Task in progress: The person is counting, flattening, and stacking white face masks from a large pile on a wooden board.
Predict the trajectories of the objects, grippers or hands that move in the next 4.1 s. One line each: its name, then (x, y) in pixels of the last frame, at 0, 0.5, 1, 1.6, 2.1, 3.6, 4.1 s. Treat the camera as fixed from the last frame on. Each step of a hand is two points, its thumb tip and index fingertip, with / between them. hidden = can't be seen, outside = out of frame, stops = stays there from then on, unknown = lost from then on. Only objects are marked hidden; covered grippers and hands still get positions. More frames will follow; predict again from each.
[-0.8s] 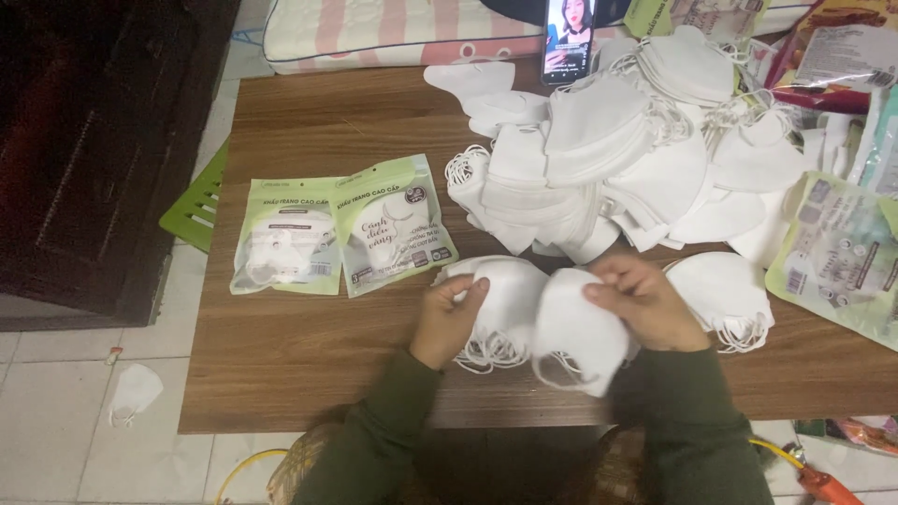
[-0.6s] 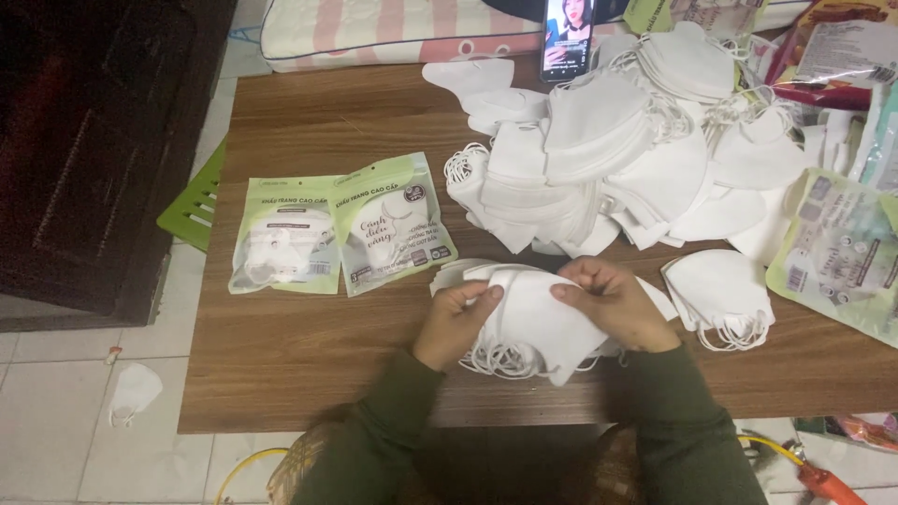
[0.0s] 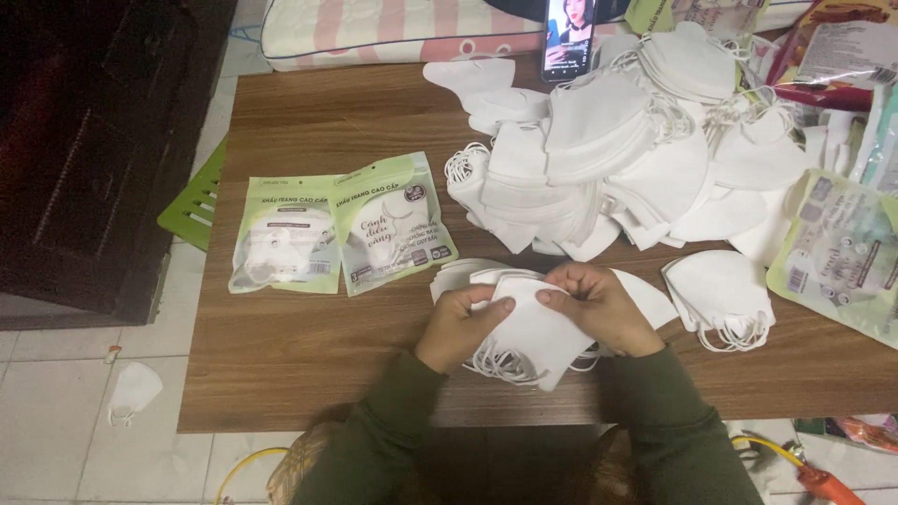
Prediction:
white folded face mask: (537, 330) (526, 311) (525, 308) (521, 305) (513, 305) hidden hidden
white folded face mask: hidden (602, 302) (602, 302) (613, 301) (583, 324) (524, 301) (512, 295)
left hand: (517, 301)/(519, 295) (501, 289)/(506, 288) (496, 286)/(502, 285) (488, 282)/(495, 281) (490, 293)/(491, 286) (499, 299)/(514, 284) (492, 292)/(505, 280)
right hand: (539, 297)/(542, 293) (634, 306)/(630, 280) (617, 279)/(616, 270) (626, 264)/(627, 259) (589, 283)/(588, 274) (560, 266)/(550, 274) (597, 298)/(600, 266)

